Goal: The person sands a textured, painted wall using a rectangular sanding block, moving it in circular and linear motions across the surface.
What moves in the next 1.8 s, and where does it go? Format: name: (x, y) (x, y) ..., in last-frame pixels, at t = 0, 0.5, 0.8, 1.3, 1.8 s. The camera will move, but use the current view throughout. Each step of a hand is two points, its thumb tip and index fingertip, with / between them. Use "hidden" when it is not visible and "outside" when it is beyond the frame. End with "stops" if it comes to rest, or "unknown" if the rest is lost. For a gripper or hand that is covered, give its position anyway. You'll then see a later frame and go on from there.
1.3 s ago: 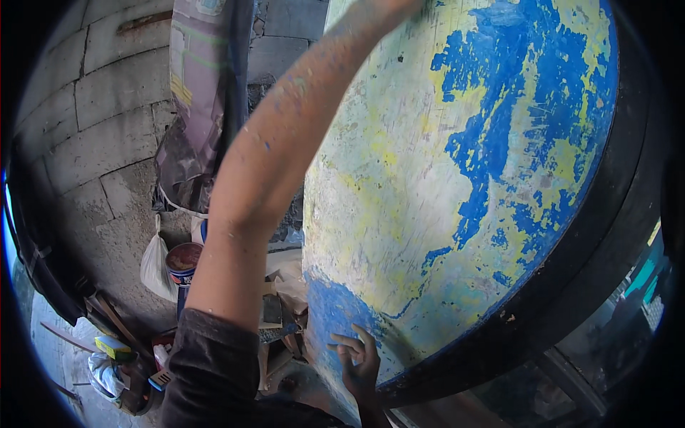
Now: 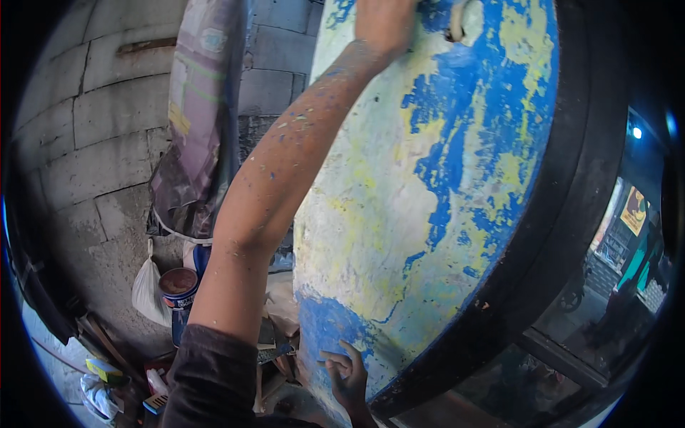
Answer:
rectangular sanding block: hidden (423, 30) (414, 40) (395, 12) (422, 63)
left hand: (403, 0)/outside (404, 26)/(408, 18) (397, 38)/(404, 28) (380, 10)/(377, 6) (420, 60)/(428, 60)
right hand: (330, 360)/(343, 342) (336, 362)/(347, 345) (331, 363)/(343, 346) (335, 362)/(348, 345) (420, 186)/(453, 112)

